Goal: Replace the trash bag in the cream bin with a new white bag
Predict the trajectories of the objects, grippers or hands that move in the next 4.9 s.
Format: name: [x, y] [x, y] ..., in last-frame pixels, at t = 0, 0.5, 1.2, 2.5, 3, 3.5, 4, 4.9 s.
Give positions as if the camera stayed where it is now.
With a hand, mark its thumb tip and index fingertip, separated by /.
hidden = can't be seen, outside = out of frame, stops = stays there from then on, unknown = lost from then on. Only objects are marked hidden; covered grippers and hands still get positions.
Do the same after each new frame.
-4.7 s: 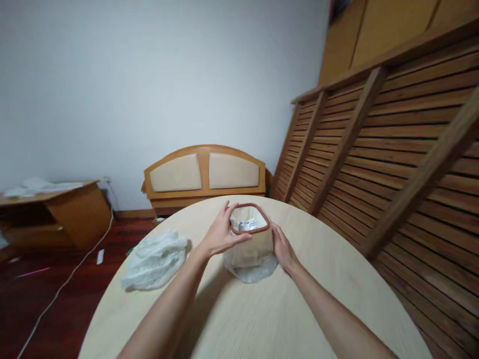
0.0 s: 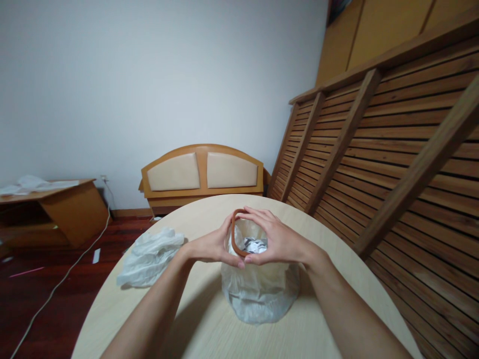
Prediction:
brown bin rim ring: [252, 233] [257, 226] [275, 215] [302, 245] [303, 244] [302, 232] stops
small cream bin: [257, 268] [257, 265] [251, 250] [250, 260] [248, 256] [243, 254] stops
white trash bag with scraps: [260, 279] [259, 277] [252, 260] [252, 270] [252, 268] [248, 266] stops
left hand: [244, 269]/[244, 208] [246, 266]/[250, 227] [242, 248]/[237, 226] [230, 254]/[238, 242] [231, 257]/[238, 236] [231, 258]/[238, 237] [231, 258]/[238, 236] [230, 254]/[236, 233]
right hand: [244, 264]/[237, 217] [248, 256]/[241, 209] [263, 234]/[263, 200] [283, 250]/[293, 234] [292, 253]/[283, 251] [310, 244]/[294, 237] [291, 243]/[290, 235] [276, 237]/[274, 228]

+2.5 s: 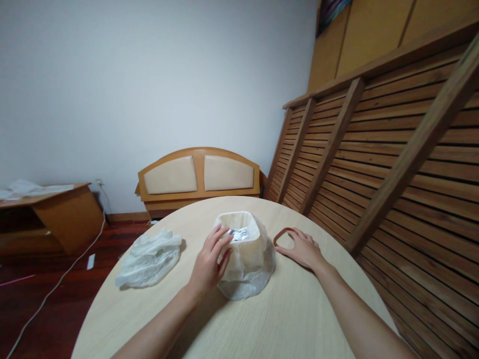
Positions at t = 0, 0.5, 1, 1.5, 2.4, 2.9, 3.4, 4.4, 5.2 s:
brown bin rim ring: [293, 240] [293, 239] [294, 229] [292, 228] stops
small cream bin: [242, 246] [242, 244] [235, 232] stops
white trash bag with scraps: [244, 255] [243, 253] [240, 252] [240, 252] [240, 252] [240, 252] [231, 250] [229, 236] [232, 237]
left hand: [227, 249]/[234, 237] [228, 251]/[234, 232] [227, 252]/[233, 233] [227, 253]/[233, 232] [226, 249]/[232, 230] [209, 243]/[211, 236] [213, 267]/[216, 270] [219, 251]/[222, 253] [207, 239]/[210, 239]
right hand: [277, 246]/[286, 232] [284, 249]/[277, 248] [301, 240]/[287, 234] [285, 240]/[284, 233] [269, 233]/[267, 225] [253, 257]/[252, 259] [253, 243]/[243, 228] [242, 262]/[239, 255] [262, 236]/[259, 235]

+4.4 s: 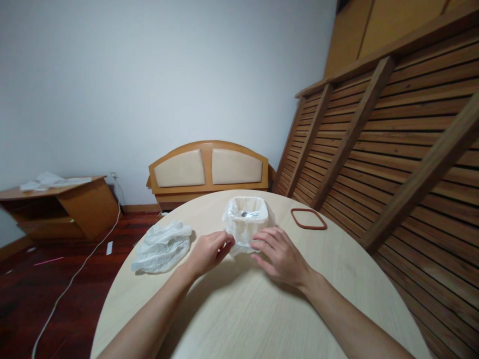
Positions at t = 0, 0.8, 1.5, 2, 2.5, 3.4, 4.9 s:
white trash bag with scraps: [245, 227] [249, 228] [248, 227] [250, 228] [252, 229] [257, 225] [254, 242]
left hand: [230, 243]/[233, 245] [219, 231]/[221, 231] [211, 216]/[208, 218] [214, 218]/[211, 221] [216, 219]/[211, 221] [219, 223]/[219, 216] [230, 236]/[237, 229]
right hand: [254, 255]/[251, 248] [276, 229]/[272, 228] [279, 227]/[275, 224] [285, 225]/[278, 230] [280, 233]/[287, 246] [295, 211]/[291, 206] [268, 240]/[262, 238]

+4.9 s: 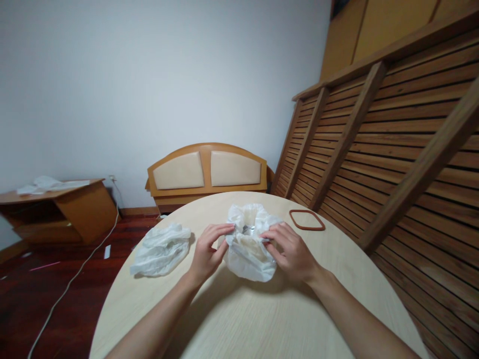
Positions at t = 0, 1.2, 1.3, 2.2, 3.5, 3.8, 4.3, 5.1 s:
small cream bin: [248, 233] [250, 235] [250, 235] [255, 238] [259, 242] [260, 242] [261, 242] [259, 237]
white trash bag with scraps: [251, 242] [252, 245] [254, 245] [260, 242] [263, 242] [266, 243] [268, 240] [261, 241]
left hand: [228, 238]/[236, 230] [235, 241]/[241, 239] [234, 241]/[241, 240] [243, 253]/[249, 251] [250, 263]/[256, 262] [250, 264]/[256, 262] [252, 265]/[258, 264] [249, 257]/[254, 256]
right hand: [266, 241]/[260, 239] [270, 247]/[259, 244] [277, 239]/[268, 234] [280, 225]/[279, 220] [280, 220]/[283, 217] [281, 221]/[279, 218] [291, 217]/[287, 215] [281, 237]/[276, 239]

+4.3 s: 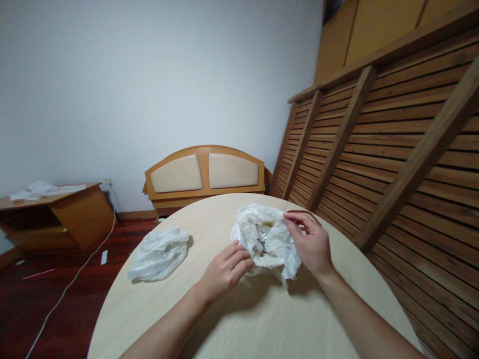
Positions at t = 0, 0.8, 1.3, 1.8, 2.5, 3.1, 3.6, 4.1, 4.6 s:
small cream bin: [257, 243] [256, 239] [246, 232] [242, 230] stops
white trash bag with scraps: [264, 241] [258, 242] [256, 239] [258, 239] [255, 236] [256, 236] stops
left hand: [249, 266]/[255, 265] [246, 259]/[251, 257] [239, 250]/[243, 249] [229, 241]/[235, 240] [228, 241]/[236, 236] [227, 245]/[233, 243] [216, 241]/[223, 242] [202, 228]/[207, 230] [220, 237]/[218, 222]
right hand: [286, 218]/[283, 216] [276, 238]/[272, 240] [286, 233]/[282, 235] [286, 222]/[280, 220] [281, 223]/[276, 222] [284, 222]/[278, 219] [296, 216]/[290, 213] [304, 215]/[301, 211] [300, 215]/[299, 212]

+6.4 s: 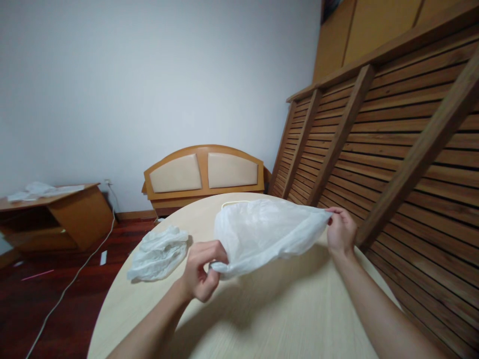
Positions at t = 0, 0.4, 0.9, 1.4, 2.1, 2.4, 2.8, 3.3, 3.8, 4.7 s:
white trash bag with scraps: [262, 234] [258, 238] [242, 244] [252, 242] [252, 240] [251, 244] [258, 249] [256, 253] [256, 260] [260, 263]
left hand: [224, 266]/[225, 273] [236, 259]/[237, 266] [221, 230]/[212, 223] [224, 239]/[221, 226] [236, 264]/[253, 241] [237, 267]/[257, 250] [227, 241]/[235, 225] [228, 240]/[233, 238] [242, 259]/[246, 257] [237, 254]/[244, 251]
right hand: [329, 214]/[326, 212] [321, 211]/[317, 218] [273, 264]/[281, 267] [270, 229]/[270, 217] [251, 249]/[249, 233] [256, 246]/[248, 240] [267, 241]/[256, 242] [265, 245]/[257, 247] [249, 251]/[257, 221] [258, 245]/[246, 235]

